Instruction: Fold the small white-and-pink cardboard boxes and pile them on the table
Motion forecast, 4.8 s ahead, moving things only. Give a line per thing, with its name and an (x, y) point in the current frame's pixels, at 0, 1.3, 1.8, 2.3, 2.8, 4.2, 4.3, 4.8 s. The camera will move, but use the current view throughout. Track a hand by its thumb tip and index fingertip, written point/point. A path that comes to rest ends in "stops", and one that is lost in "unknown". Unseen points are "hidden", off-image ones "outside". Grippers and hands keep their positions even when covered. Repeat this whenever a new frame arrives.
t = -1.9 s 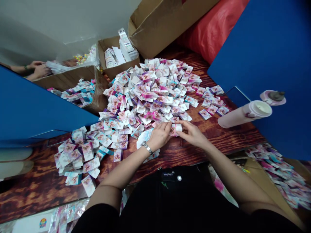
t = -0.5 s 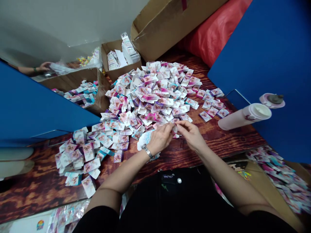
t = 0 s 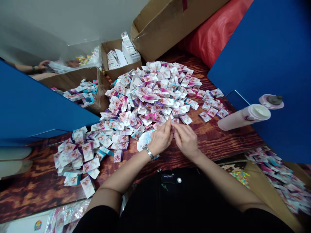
small white-and-pink cardboard box: hidden (174, 132) (173, 130) (178, 131) (177, 130) (176, 126) (174, 127) (154, 85)
left hand: (171, 132)/(171, 117) (169, 137)/(172, 128) (169, 135)/(169, 134) (174, 139)/(175, 127) (173, 136)/(174, 127) (174, 132)/(174, 118) (173, 133)/(174, 119) (173, 104)/(152, 78)
right hand: (176, 131)/(171, 124) (176, 136)/(177, 128) (178, 135)/(177, 130) (178, 132)/(177, 129) (177, 130)/(177, 125) (177, 132)/(176, 121) (177, 134)/(174, 124) (177, 132)/(176, 126)

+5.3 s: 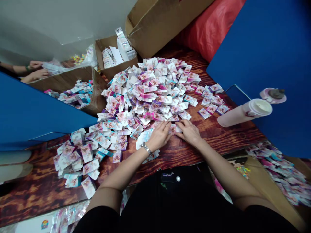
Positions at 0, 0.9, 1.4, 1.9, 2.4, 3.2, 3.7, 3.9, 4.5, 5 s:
left hand: (172, 134)/(173, 123) (173, 134)/(174, 124) (174, 134)/(173, 123) (177, 134)/(173, 122) (174, 134)/(174, 125) (172, 133)/(172, 118) (172, 132)/(172, 119) (172, 132)/(172, 118) (172, 129)/(171, 115) (173, 125)/(173, 109)
right hand: (175, 133)/(176, 123) (180, 130)/(177, 125) (179, 128)/(179, 123) (182, 130)/(177, 124) (181, 125)/(178, 119) (176, 126)/(173, 124) (177, 127)/(171, 125) (176, 127)/(170, 124) (180, 131)/(177, 122) (176, 133)/(177, 124)

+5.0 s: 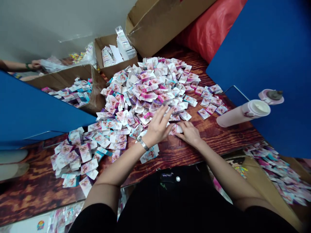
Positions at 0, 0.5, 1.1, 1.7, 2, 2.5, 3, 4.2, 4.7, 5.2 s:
left hand: (174, 124)/(174, 109) (172, 138)/(174, 129) (174, 137)/(174, 125) (176, 137)/(176, 128) (175, 133)/(173, 120) (174, 134)/(174, 122) (172, 133)/(171, 118) (174, 137)/(175, 127) (176, 138)/(175, 126) (176, 135)/(176, 124)
right hand: (176, 133)/(177, 124) (181, 132)/(180, 129) (181, 133)/(178, 127) (177, 132)/(178, 128) (180, 133)/(178, 128) (177, 126)/(175, 124) (176, 134)/(170, 126) (178, 134)/(179, 126) (180, 130)/(181, 128) (178, 129)/(178, 126)

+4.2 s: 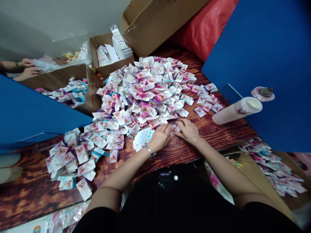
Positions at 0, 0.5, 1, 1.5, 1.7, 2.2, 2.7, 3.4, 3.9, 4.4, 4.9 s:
small white-and-pink cardboard box: (174, 129) (177, 129) (179, 126) (177, 127) (177, 127) (174, 122) (174, 123) (171, 123) (165, 102) hidden hidden
left hand: (171, 136)/(172, 126) (173, 136)/(172, 125) (173, 134)/(173, 122) (171, 135)/(172, 123) (170, 134)/(172, 123) (171, 131)/(170, 117) (171, 132)/(173, 124) (169, 129)/(169, 114) (166, 112)/(162, 93) (173, 133)/(174, 122) (173, 138)/(173, 124)
right hand: (175, 132)/(176, 124) (177, 128)/(178, 126) (175, 127)/(175, 124) (176, 129)/(172, 125) (178, 130)/(172, 125) (177, 126)/(177, 120) (179, 123)/(176, 118) (175, 126)/(169, 119) (179, 123)/(177, 115) (177, 131)/(177, 123) (182, 126)/(179, 126)

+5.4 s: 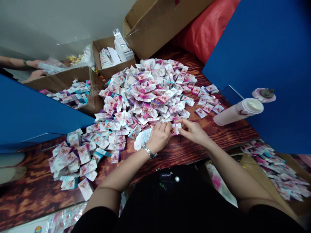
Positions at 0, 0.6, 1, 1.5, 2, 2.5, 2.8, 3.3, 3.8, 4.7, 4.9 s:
small white-and-pink cardboard box: hidden hidden hidden hidden hidden hidden hidden (175, 129) (176, 130) (174, 121) (176, 123)
left hand: (169, 133)/(170, 123) (173, 134)/(175, 121) (172, 132)/(173, 118) (173, 133)/(176, 124) (172, 132)/(172, 117) (172, 131)/(170, 114) (170, 129)/(171, 114) (173, 132)/(174, 120) (169, 133)/(172, 124) (173, 129)/(170, 117) (173, 131)/(173, 122)
right hand: (179, 130)/(174, 123) (177, 128)/(175, 120) (182, 130)/(180, 125) (183, 124)/(179, 119) (178, 125)/(174, 123) (177, 131)/(173, 121) (179, 131)/(176, 122) (175, 133)/(175, 122) (177, 129)/(174, 128) stops

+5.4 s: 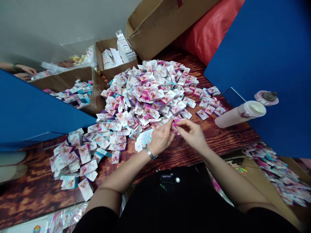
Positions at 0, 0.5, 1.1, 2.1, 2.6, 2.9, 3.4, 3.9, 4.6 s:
small white-and-pink cardboard box: hidden hidden hidden (179, 130) (176, 122) (175, 124) (173, 124) (171, 125) hidden
stack of flat white-and-blue box blanks: (144, 141) (144, 141) (144, 141) (144, 141) (144, 141) (144, 141) (144, 141) (144, 141) (147, 148)
left hand: (173, 133)/(173, 119) (172, 126)/(171, 113) (179, 140)/(180, 128) (175, 135)/(176, 127) (175, 131)/(174, 121) (173, 132)/(176, 122) (172, 131)/(172, 115) (170, 131)/(171, 116) (152, 156)/(146, 141)
right hand: (176, 127)/(175, 125) (178, 130)/(174, 126) (178, 133)/(180, 127) (177, 131)/(176, 127) (178, 130)/(174, 126) (177, 123)/(176, 121) (178, 126)/(172, 120) (174, 130)/(171, 120) (148, 142)/(145, 134)

